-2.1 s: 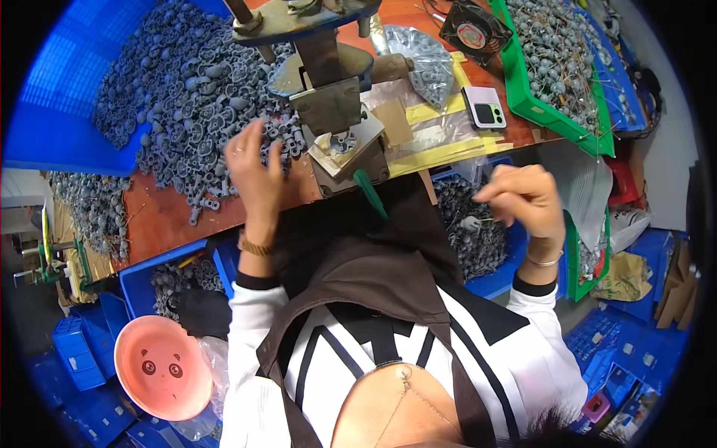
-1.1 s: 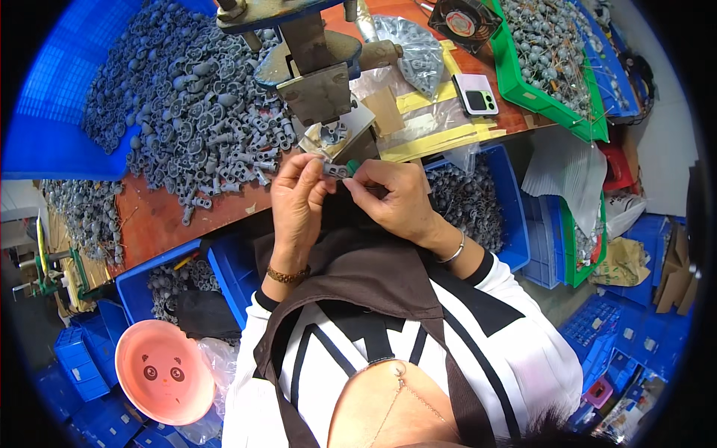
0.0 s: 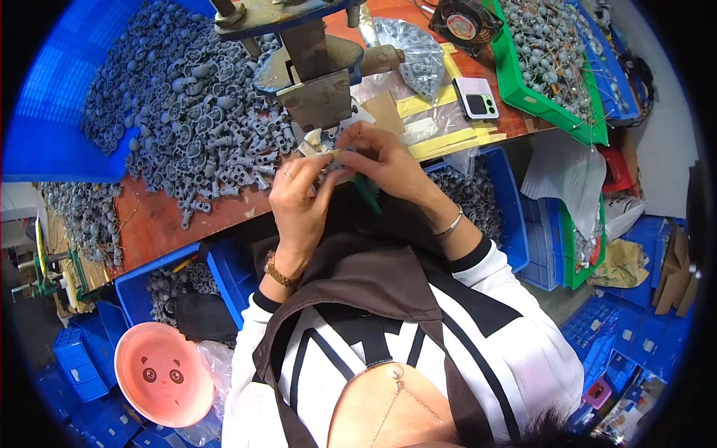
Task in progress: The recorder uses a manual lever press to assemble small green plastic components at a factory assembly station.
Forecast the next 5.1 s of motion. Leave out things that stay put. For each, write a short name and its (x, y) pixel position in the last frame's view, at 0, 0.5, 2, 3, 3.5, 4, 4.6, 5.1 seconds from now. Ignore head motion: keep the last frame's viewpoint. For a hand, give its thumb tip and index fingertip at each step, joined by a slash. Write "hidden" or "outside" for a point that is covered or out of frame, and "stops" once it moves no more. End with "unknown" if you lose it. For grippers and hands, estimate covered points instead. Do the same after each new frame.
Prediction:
grey ball-ended part with wire: (338, 151) (340, 150) (513, 227) hidden hidden hidden hidden hidden
grey plastic half shell: (333, 157) (332, 138) hidden hidden hidden hidden hidden hidden
grey plastic half shell: (332, 137) (333, 140) (529, 251) hidden hidden hidden hidden hidden
left hand: (340, 173)/(330, 159) (324, 151)/(323, 139) (216, 97)/(212, 94) (206, 88)/(207, 85) (211, 111)/(208, 110) (278, 139)/(266, 120) (322, 149)/(326, 124) (323, 149)/(334, 125)
right hand: (344, 153)/(342, 151) (362, 129)/(370, 125) (539, 157)/(539, 163) (557, 87)/(557, 89) (602, 14)/outside (595, 16)/(592, 12) (595, 19)/(594, 11) (610, 24)/(607, 13)

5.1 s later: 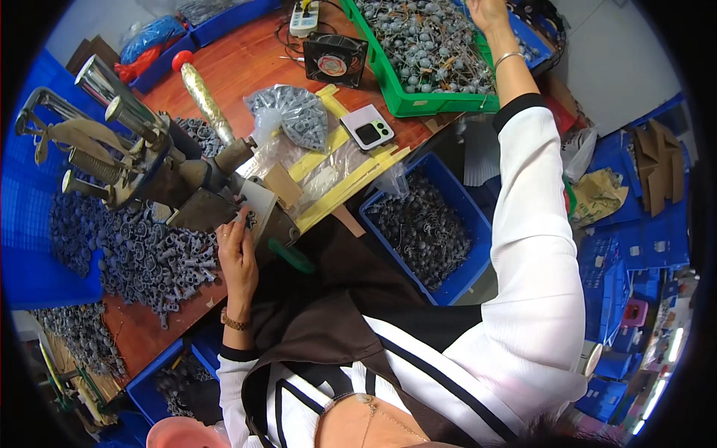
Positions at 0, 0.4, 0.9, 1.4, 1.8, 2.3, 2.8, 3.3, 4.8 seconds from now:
grey ball-ended part with wire: hidden (500, 97) (464, 226) (463, 218) (461, 211) (459, 202) (317, 248) (296, 243) (276, 251)
grey plastic half shell: hidden hidden hidden hidden hidden hidden hidden (209, 265) (253, 255)
left hand: (247, 233)/(248, 210) (245, 230)/(247, 205) (237, 228)/(236, 207) (223, 238)/(213, 217) (223, 240)/(211, 218) (245, 241)/(227, 219) (218, 275)/(210, 263) (215, 273)/(206, 262) (248, 265)/(220, 234)
right hand: outside outside (475, 196)/(473, 197) (402, 198)/(402, 200) (405, 195)/(403, 190) (454, 193)/(451, 188) (340, 239)/(329, 236) (296, 236)/(296, 233) (281, 249)/(289, 253)

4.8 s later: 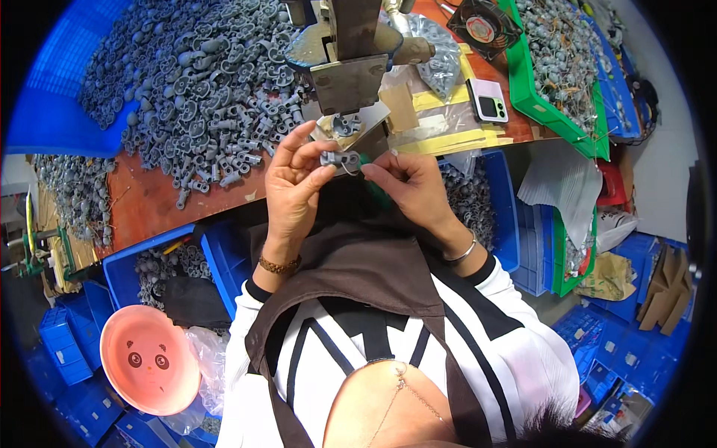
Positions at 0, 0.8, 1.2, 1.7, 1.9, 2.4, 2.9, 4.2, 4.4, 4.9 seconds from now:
press lever with red knob: (400, 19) (400, 19) (400, 19) (400, 19) (400, 19) (396, 12) (476, 177) (397, 18) stops
grey ball-ended part with wire: (364, 168) (376, 171) (398, 170) (370, 133) (361, 130) (349, 130) (347, 124) hidden hidden hidden
grey plastic half shell: (341, 161) (358, 154) (383, 153) (345, 138) (343, 125) (346, 123) (347, 121) hidden hidden hidden
grey ball-ended part with wire: hidden hidden hidden hidden hidden hidden hidden hidden (483, 193) (430, 168)
grey plastic half shell: hidden hidden hidden hidden hidden hidden hidden (201, 148) (201, 147) (336, 126)
left hand: (331, 169)/(310, 123) (345, 170)/(345, 148) (295, 164)/(296, 144) (345, 154)/(338, 139) (339, 137)/(332, 126) (339, 138)/(336, 125) (338, 132)/(335, 119) (213, 139)/(203, 138) (211, 136)/(204, 137) (345, 135)/(336, 124)
right hand: (372, 168)/(377, 176) (376, 161)/(370, 167) (389, 144)/(385, 144) (354, 146)/(357, 139) (357, 138)/(362, 138) outside (446, 169)/(458, 154) (521, 202)/(518, 190) (489, 175)/(476, 184) (441, 168)/(438, 176)

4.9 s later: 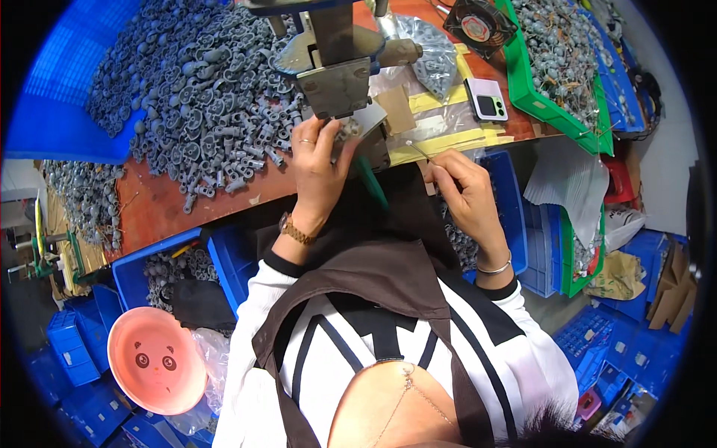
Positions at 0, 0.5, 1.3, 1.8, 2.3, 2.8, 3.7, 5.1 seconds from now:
grey ball-ended part with wire: (428, 168) (424, 185) (353, 162) (355, 163) (368, 170) (361, 151) (349, 132) hidden
grey plastic half shell: hidden hidden (328, 148) (340, 150) (364, 164) (352, 155) (349, 126) hidden
left hand: (346, 139)/(337, 128) (356, 143)/(340, 125) (324, 160)/(317, 142) (338, 166)/(333, 144) (361, 188)/(361, 169) (322, 156)/(320, 136) (341, 137)/(337, 125) (215, 80)/(216, 65)
right hand: (439, 168)/(437, 176) (429, 171)/(426, 176) (363, 168)/(373, 171) (367, 173)/(373, 172) (375, 165)/(369, 177) (362, 147)/(364, 142) outside (581, 100)/(581, 103)

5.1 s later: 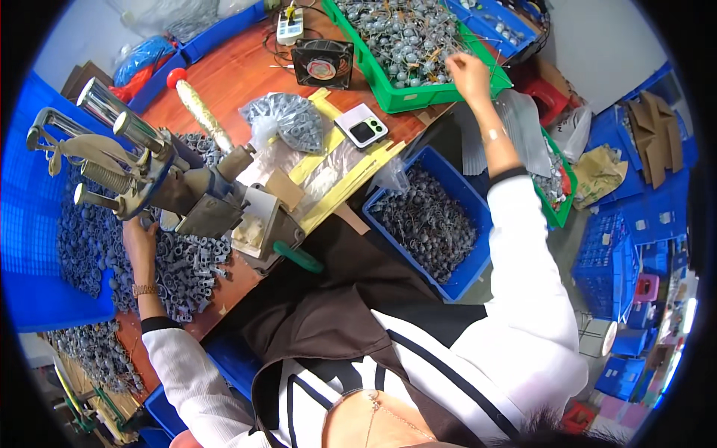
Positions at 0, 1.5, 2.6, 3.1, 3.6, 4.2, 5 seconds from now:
press lever with red knob: (202, 112) (202, 112) (202, 112) (202, 112) (202, 112) (202, 112) (218, 133)
grey ball-ended part with wire: (450, 62) (402, 200) (271, 239) (266, 244) (266, 255) (272, 239) (257, 231)
grey plastic half shell: (146, 221) (248, 232) stops
grey plastic half shell: hidden hidden (208, 238) (235, 247) (254, 254) (270, 244) (252, 226)
left hand: (150, 229)/(145, 216) (199, 245)/(194, 229) (217, 242)/(209, 233) (243, 254)/(228, 246) (258, 261)/(244, 248) (246, 263)/(224, 255) (256, 237)/(248, 230)
right hand: (446, 63)/(449, 65) (437, 105)/(433, 118) (275, 241)/(279, 237) (274, 244)/(279, 242) (275, 251)/(280, 250) (276, 232)/(274, 227) (218, 101)/(215, 119)

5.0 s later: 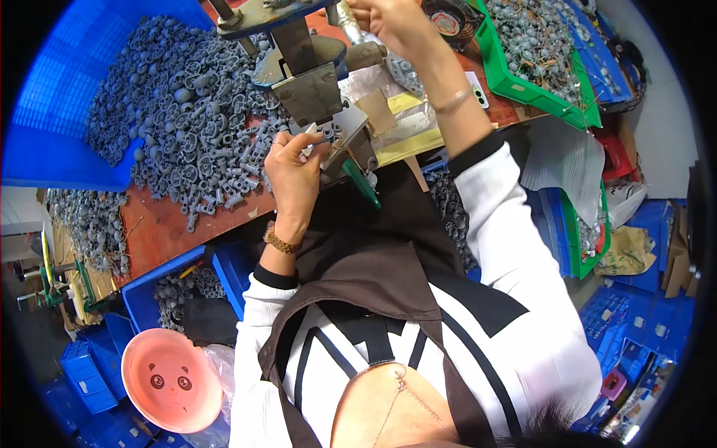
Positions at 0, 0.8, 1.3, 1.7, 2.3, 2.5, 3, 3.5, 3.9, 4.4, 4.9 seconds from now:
grey ball-ended part with wire: hidden hidden hidden (541, 17) outside (573, 18) (480, 179) (363, 165) (354, 170) (400, 169) (373, 155)
grey plastic half shell: hidden hidden (259, 177) (273, 158) (327, 130) stops
grey plastic half shell: hidden hidden hidden hidden hidden hidden hidden (317, 151) (333, 157) (381, 152) (367, 156)
left hand: (326, 147)/(321, 136) (210, 164)/(200, 155) (248, 179)/(244, 166) (272, 172)/(264, 160) (333, 143)/(317, 129) (332, 146)/(319, 129) (235, 162)/(233, 147) (318, 161)/(312, 145) (326, 167)/(320, 150) (356, 193)/(365, 168) (332, 193)/(315, 154)
right hand: outside/(345, 9) (351, 152)/(355, 143) (540, 80)/(539, 85) (540, 15)/(542, 16) (589, 2)/outside outside (531, 96)/(512, 101) (368, 170)/(377, 171) (362, 173)/(370, 174) (398, 136)/(394, 135) (377, 147)/(375, 143)

